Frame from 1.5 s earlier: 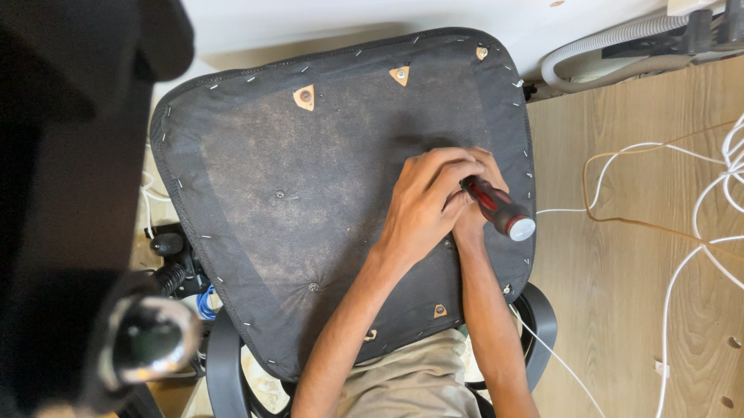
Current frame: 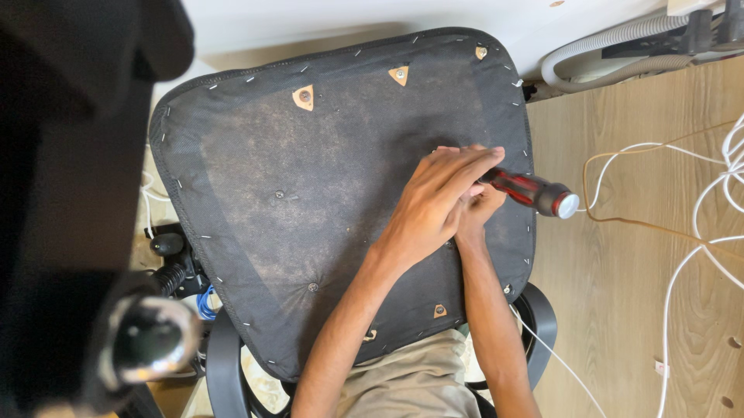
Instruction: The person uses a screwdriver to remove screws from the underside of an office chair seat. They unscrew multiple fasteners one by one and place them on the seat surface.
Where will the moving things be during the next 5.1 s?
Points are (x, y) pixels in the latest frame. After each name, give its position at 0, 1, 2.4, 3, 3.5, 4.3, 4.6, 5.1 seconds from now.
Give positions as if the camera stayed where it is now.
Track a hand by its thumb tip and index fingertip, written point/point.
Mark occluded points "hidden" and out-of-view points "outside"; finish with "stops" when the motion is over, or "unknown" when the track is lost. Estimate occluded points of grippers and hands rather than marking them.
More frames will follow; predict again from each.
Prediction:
red and black screwdriver: (514, 186) (498, 198) (483, 203) (491, 205) (489, 209) (490, 211) (483, 203) (488, 215)
left hand: (475, 189)/(494, 153) (470, 194)/(491, 163) (462, 196)/(477, 174) (466, 199)/(475, 178) (469, 210)/(505, 178) (462, 209)/(498, 168) (459, 197)/(475, 173) (465, 214)/(500, 183)
right hand: (460, 172)/(455, 165) (445, 170)/(453, 156) (437, 168)/(446, 162) (439, 170)/(443, 162) (442, 168)/(446, 154) (446, 167)/(438, 158) (437, 169)/(436, 161) (455, 174)/(447, 160)

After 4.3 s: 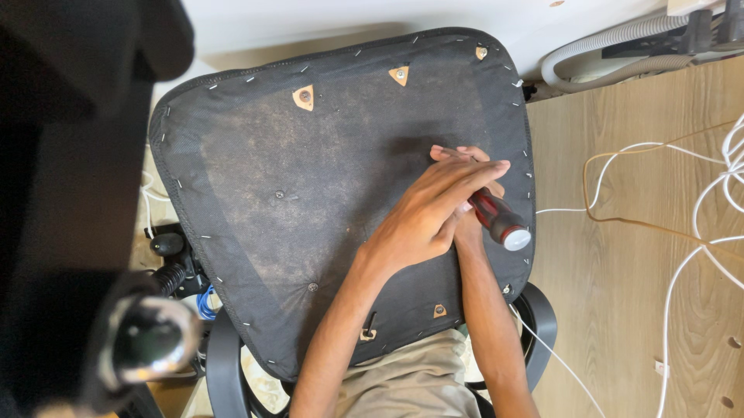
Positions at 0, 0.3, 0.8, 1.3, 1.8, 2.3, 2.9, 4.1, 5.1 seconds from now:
red and black screwdriver: (489, 210) (482, 202) (488, 214) (513, 198) (498, 199) (500, 200) (520, 193) (556, 175) (536, 179)
metal screw: hidden hidden hidden hidden hidden hidden (439, 153) (451, 149) (410, 218)
left hand: (461, 208)/(497, 167) (459, 196)/(474, 172) (464, 213)/(499, 182) (473, 198)/(499, 157) (473, 192)/(487, 170) (476, 193)/(487, 171) (435, 173)/(439, 136) (450, 157)/(446, 140) (399, 227)/(407, 216)
right hand: (445, 167)/(438, 157) (436, 168)/(436, 160) (455, 173)/(447, 159) (459, 165)/(461, 152) (451, 170)/(447, 165) (466, 167)/(458, 151) (459, 164)/(458, 158) (484, 157)/(480, 156) (457, 171)/(456, 167)

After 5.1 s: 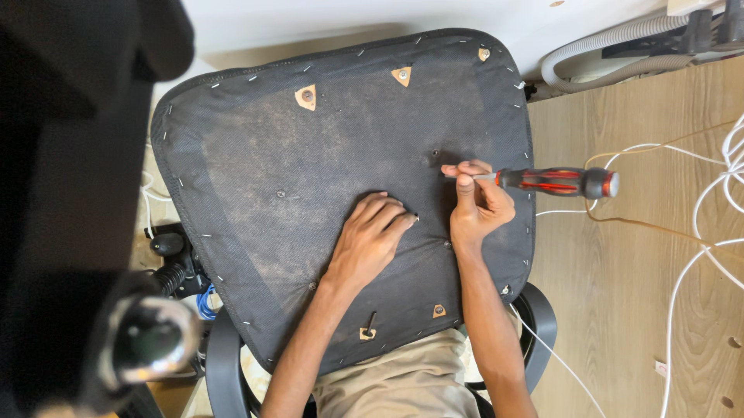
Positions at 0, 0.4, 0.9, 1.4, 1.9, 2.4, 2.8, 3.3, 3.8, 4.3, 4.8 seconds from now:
red and black screwdriver: (539, 180) (518, 217) (440, 285) (395, 287) (384, 299) (375, 319) (381, 313) (388, 308) (379, 324) (385, 320) (375, 327)
black office chair seat: (348, 195) (358, 197) (369, 207) (389, 207) stops
metal screw: (415, 217) (420, 256) stops
left hand: (402, 227)/(410, 216) (388, 230)/(396, 218) (352, 247)/(358, 238) (350, 293)/(362, 259) (356, 312)/(379, 281) (366, 324)/(369, 303) (372, 303)/(365, 294) (368, 323)/(388, 289) (362, 321)/(351, 315) (366, 328)/(383, 295) (371, 324)/(362, 303)
right hand: (461, 172)/(460, 168) (439, 201)/(440, 198) (376, 258)/(374, 256) (361, 269)/(362, 267) (355, 281)/(362, 273) (352, 288)/(353, 278) (357, 281)/(363, 278) (366, 287)/(371, 276) (360, 282)/(369, 280) (361, 293)/(368, 278) (364, 276)/(365, 271)

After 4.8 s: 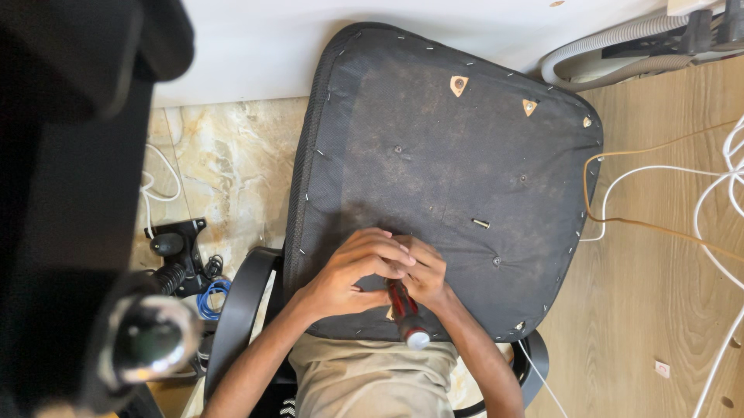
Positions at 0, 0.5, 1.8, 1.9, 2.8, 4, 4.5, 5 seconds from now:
red and black screwdriver: (402, 305) (408, 296) (416, 299) (413, 296) (412, 292) (402, 301) (400, 306) (398, 306)
left hand: (404, 298)/(400, 275) (395, 295)/(396, 268) (401, 293)/(416, 272) (401, 294)/(408, 271) (401, 287)/(414, 262) (396, 294)/(389, 276) (388, 299)/(411, 262) (398, 302)/(391, 276)
right hand: (388, 261)/(390, 256) (385, 281)/(391, 266) (377, 275)/(386, 262) (380, 279)/(386, 263) (383, 279)/(393, 259) (379, 275)/(388, 265) (378, 274)/(389, 268) (378, 267)/(388, 258)

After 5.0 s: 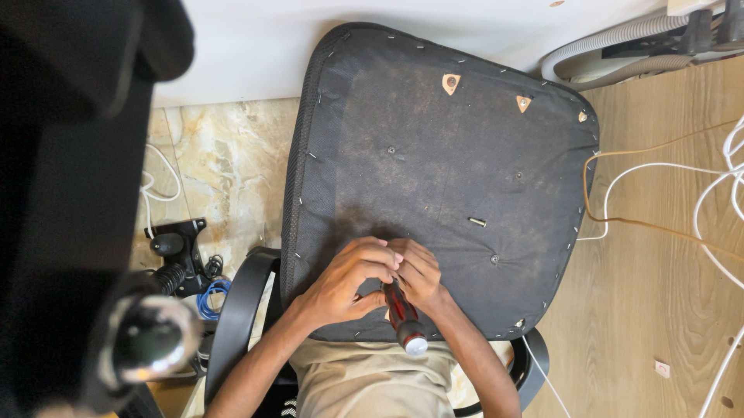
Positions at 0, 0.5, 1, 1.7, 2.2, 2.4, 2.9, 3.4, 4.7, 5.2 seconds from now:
left hand: (398, 303)/(392, 276) (391, 297)/(394, 277) (392, 301)/(397, 274) (392, 301)/(392, 273) (393, 296)/(405, 275) (390, 302)/(395, 276) (391, 294)/(399, 273) (394, 312)/(409, 279) (395, 302)/(402, 279) (394, 306)/(397, 284)
right hand: (378, 268)/(388, 259) (376, 271)/(383, 256) (376, 272)/(382, 257) (373, 283)/(381, 259) (378, 271)/(384, 257) (377, 277)/(387, 260) (380, 276)/(387, 261) (377, 282)/(383, 262) (384, 270)/(393, 261) (378, 273)/(382, 266)

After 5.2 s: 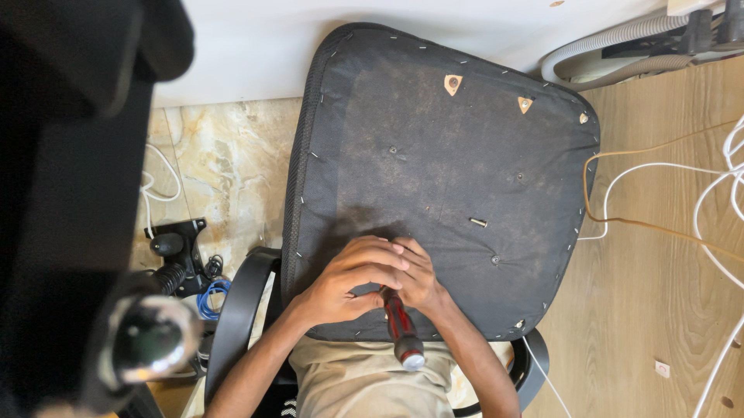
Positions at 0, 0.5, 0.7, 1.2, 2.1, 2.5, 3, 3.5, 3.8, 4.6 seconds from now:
red and black screwdriver: (396, 317) (392, 316) (393, 311) (388, 318) (403, 310) (391, 319) (393, 308) (408, 308) (417, 306) (422, 299)
left hand: (392, 306)/(395, 284) (390, 308)/(401, 284) (387, 306)/(404, 279) (396, 308)/(386, 282) (393, 301)/(405, 275) (401, 305)/(387, 283) (389, 290)/(395, 275) (397, 312)/(403, 275) (404, 300)/(415, 273) (412, 303)/(427, 270)
right hand: (377, 273)/(381, 266) (374, 274)/(381, 265) (375, 274)/(380, 262) (375, 267)/(382, 256) (374, 283)/(384, 261) (377, 270)/(383, 262) (377, 267)/(380, 254) (380, 270)/(386, 257) (384, 262)/(389, 249) (391, 260)/(397, 253)

